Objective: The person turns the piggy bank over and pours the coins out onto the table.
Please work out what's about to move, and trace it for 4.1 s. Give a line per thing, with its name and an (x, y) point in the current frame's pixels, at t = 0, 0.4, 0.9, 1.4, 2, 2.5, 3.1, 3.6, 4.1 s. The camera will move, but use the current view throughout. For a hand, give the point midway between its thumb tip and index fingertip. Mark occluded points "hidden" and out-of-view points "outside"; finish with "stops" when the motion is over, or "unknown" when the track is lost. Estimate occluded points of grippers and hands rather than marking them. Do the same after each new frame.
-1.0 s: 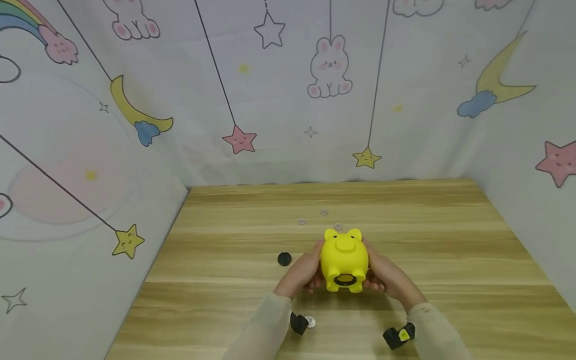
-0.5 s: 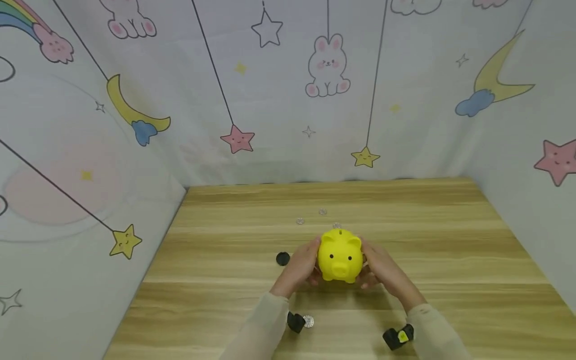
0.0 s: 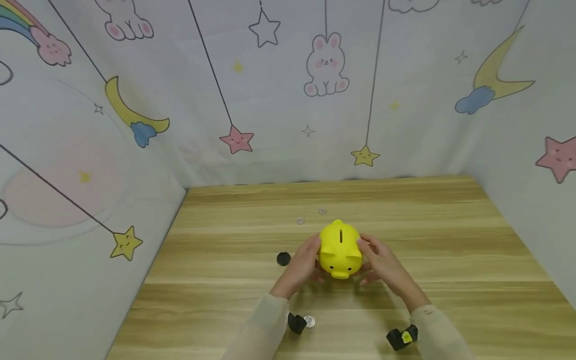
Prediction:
yellow piggy bank: (340, 249) (340, 250) (343, 246) (344, 246) (344, 263) (344, 259) (342, 250) (342, 245) (345, 252)
left hand: (318, 234) (318, 233) (319, 230) (320, 230) (319, 258) (321, 248) (319, 234) (320, 234) (323, 241)
right hand: (351, 235) (352, 236) (354, 235) (355, 236) (352, 260) (352, 247) (353, 236) (354, 234) (355, 240)

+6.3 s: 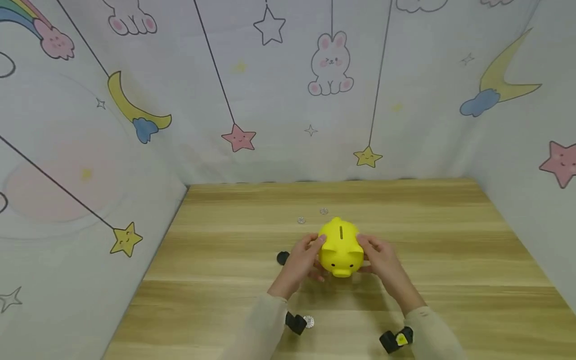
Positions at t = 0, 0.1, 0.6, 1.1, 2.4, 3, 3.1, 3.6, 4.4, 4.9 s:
yellow piggy bank: (341, 247) (340, 253) (340, 247) (338, 243) (342, 256) (342, 248) (341, 257) (342, 261) (343, 253) (343, 249)

